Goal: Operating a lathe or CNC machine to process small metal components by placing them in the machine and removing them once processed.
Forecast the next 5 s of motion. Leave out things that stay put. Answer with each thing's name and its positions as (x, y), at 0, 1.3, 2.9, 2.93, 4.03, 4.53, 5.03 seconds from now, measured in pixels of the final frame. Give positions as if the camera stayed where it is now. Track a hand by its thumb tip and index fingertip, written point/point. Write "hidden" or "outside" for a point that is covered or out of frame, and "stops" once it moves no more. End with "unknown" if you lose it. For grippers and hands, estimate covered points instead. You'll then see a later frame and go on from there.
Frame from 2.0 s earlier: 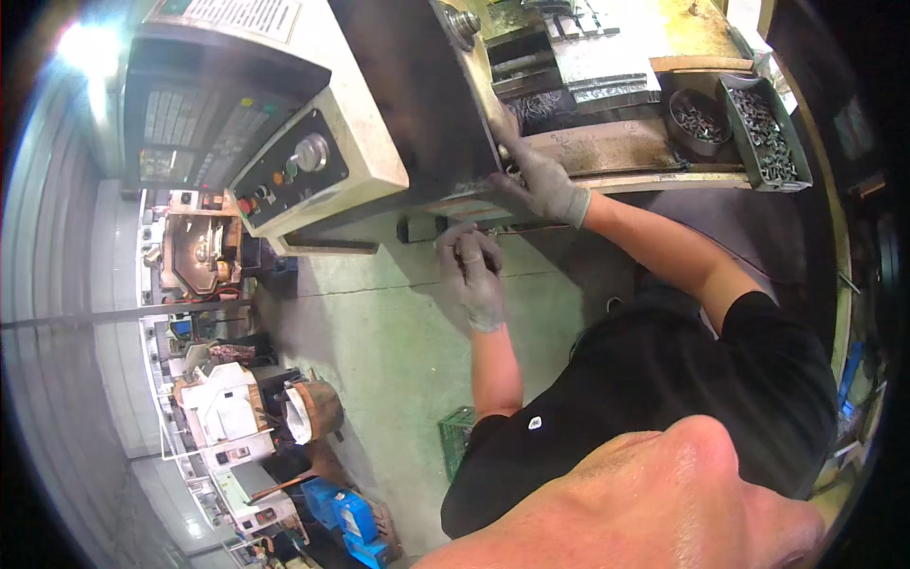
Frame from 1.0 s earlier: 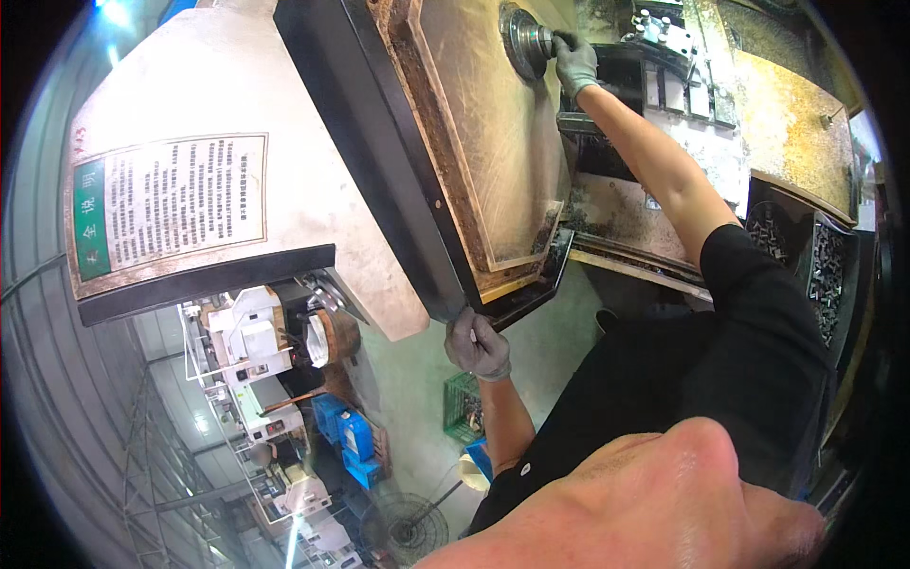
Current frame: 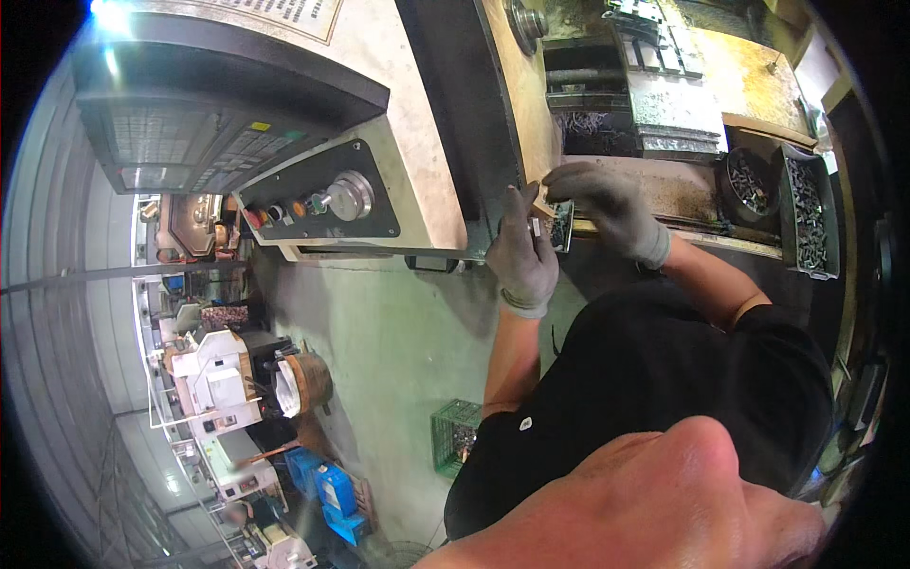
black sliding lathe door with lattice window: (462, 114) (462, 114) (462, 114) (462, 114) (506, 139) (529, 144) (540, 122)
small T-shaped metal blank: (536, 225) (545, 29) (547, 25) (542, 24) hidden hidden hidden
left hand: (543, 218)/(506, 184) (517, 236)/(510, 221) (315, 224)/(298, 209) (314, 225)/(298, 210) (327, 228)/(314, 212) (365, 273)/(359, 251) (595, 314)/(593, 301)
right hand: (569, 205)/(555, 186) (545, 27)/(551, 25) (545, 27)/(551, 21) (542, 26)/(548, 22) (588, 193)/(580, 185) (621, 221)/(609, 217) (706, 215)/(700, 204)

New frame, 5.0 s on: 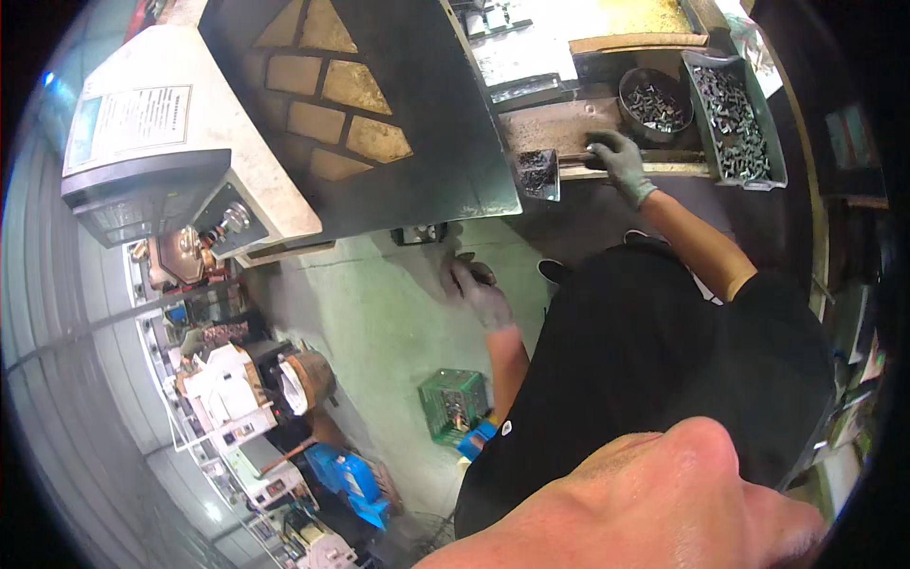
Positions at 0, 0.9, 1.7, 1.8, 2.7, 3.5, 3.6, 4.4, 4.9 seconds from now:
small T-shaped metal blank: hidden hidden hidden hidden (675, 505) (723, 504) (727, 506) outside outside
left hand: (460, 262)/(458, 250) (555, 386)/(541, 372) (580, 478)/(575, 468) (586, 487)/(581, 480) (670, 508)/(671, 507) (723, 507)/(715, 506) (725, 510)/(717, 509) outside outside
right hand: (592, 145)/(585, 135) (664, 180)/(660, 168) (577, 239)/(560, 242) (506, 314)/(512, 316) outside (571, 568)/outside outside outside outside

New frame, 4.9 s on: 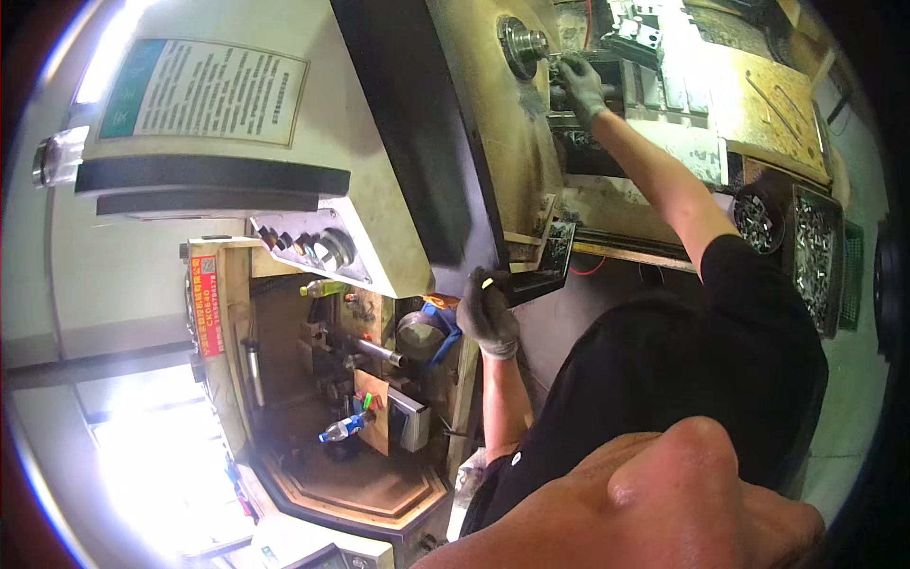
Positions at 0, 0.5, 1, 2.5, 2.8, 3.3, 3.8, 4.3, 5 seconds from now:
black sliding lathe door with lattice window: (419, 142) (419, 142) (419, 142) (419, 142) (419, 142) (419, 142) (419, 142) (419, 142) (468, 202)
small T-shaped metal blank: (486, 283) (471, 290) (509, 252) (555, 43) (548, 45) (550, 43) (551, 42) hidden hidden
small machined metal part: (552, 50) (553, 51) (565, 177) hidden hidden hidden hidden hidden hidden
left hand: (485, 289)/(478, 270) (474, 297)/(461, 278) (509, 268)/(494, 235) (465, 350)/(452, 344) (439, 344)/(424, 338) (329, 286)/(296, 273) (309, 278)/(294, 256) (324, 281)/(297, 267) (383, 333)/(343, 330)
right hand: (560, 62)/(561, 60) (557, 46)/(557, 45) (581, 179)/(578, 160) (548, 45)/(556, 39) (534, 54)/(544, 46) (547, 43)/(549, 38) (545, 49)/(551, 44) (555, 113)/(552, 114) (540, 257)/(528, 254)

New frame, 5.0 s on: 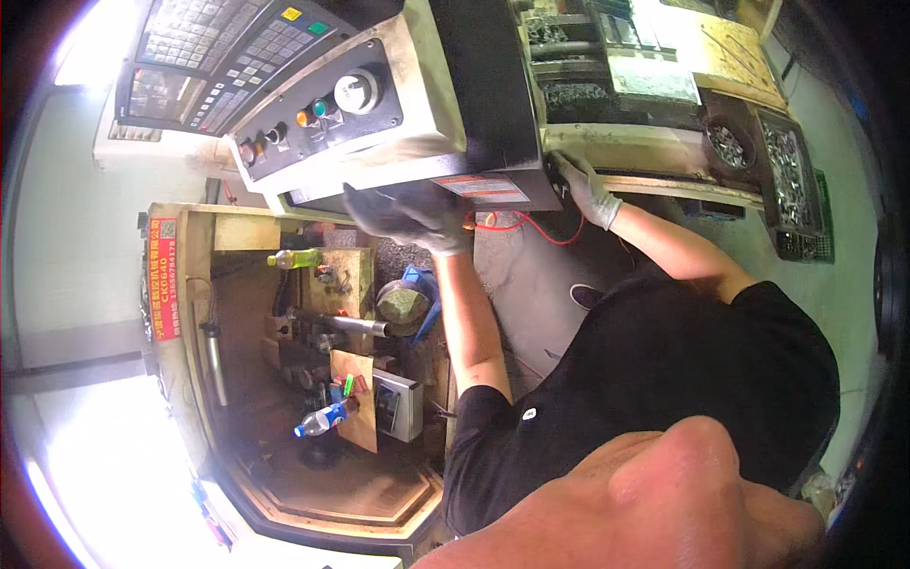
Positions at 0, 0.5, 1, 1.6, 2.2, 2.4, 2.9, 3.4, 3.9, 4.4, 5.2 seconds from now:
black sliding lathe door with lattice window: (491, 85) (566, 61) (676, 131) stops
left hand: (408, 193)/(354, 192) (610, 201)/(578, 163) (701, 210)/(695, 187) (738, 217)/(736, 194) (644, 368)/(630, 370) (630, 384)/(621, 386) (625, 380)/(619, 380) (630, 403)/(626, 401) (635, 395)/(626, 392) (633, 403)/(631, 403) (634, 412)/(633, 410)
right hand: (555, 156)/(539, 160) (632, 157)/(621, 162) (721, 139)/(717, 135) (749, 153)/(743, 131) (771, 212)/(765, 180) (761, 215)/(754, 180) (772, 189)/(769, 167) (783, 216)/(768, 186) (778, 198)/(772, 173) (773, 191)/(767, 167) (776, 190)/(768, 166)

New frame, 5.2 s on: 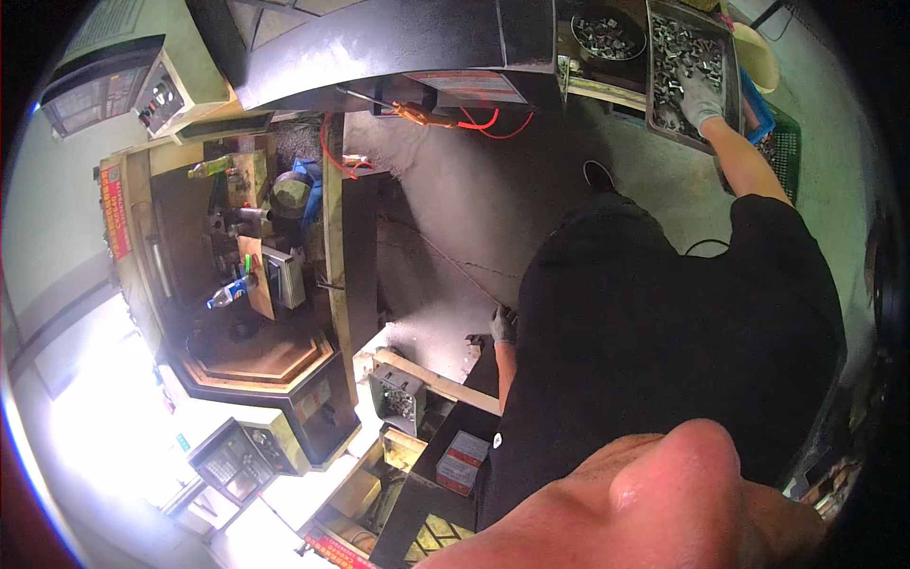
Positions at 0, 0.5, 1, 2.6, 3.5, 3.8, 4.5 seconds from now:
handful of small metal blanks: hidden hidden hidden (687, 91) (663, 110) (492, 212) hidden
left hand: (498, 303)/(503, 301) (509, 302)/(516, 302) (501, 305)/(506, 305) (493, 284)/(494, 283) (488, 201)/(498, 186) (454, 211)/(481, 185) (392, 359)/(386, 347)
right hand: (687, 96)/(679, 68) (690, 91)/(680, 68) (688, 90)/(680, 74) (685, 90)/(680, 83) (660, 94)/(646, 88) (499, 203)/(489, 195) (407, 361)/(391, 367)

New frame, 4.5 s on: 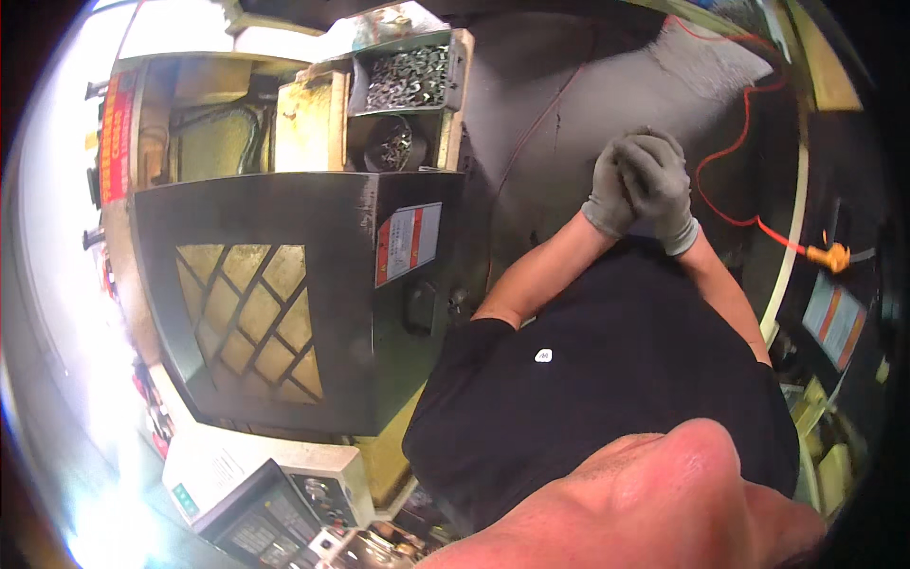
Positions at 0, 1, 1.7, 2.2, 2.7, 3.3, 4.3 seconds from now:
black sliding lathe door with lattice window: (284, 299) (284, 299) (298, 358) (324, 402) (350, 430) (363, 430) (288, 432)
handful of small metal blanks: hidden (514, 250) (484, 341) (504, 387) (519, 410) (484, 428) (363, 436)
left hand: (618, 133)/(651, 136) (510, 243)/(508, 236) (458, 345)/(464, 331) (483, 388)/(486, 374) (500, 411)/(493, 399) (466, 430)/(460, 417) (359, 432)/(354, 430)
right hand: (628, 165)/(624, 142) (416, 226)/(350, 201) (389, 278)/(348, 273) (389, 355)/(361, 368) (413, 402)/(372, 406) (417, 397)/(378, 399) (371, 371)/(364, 382)

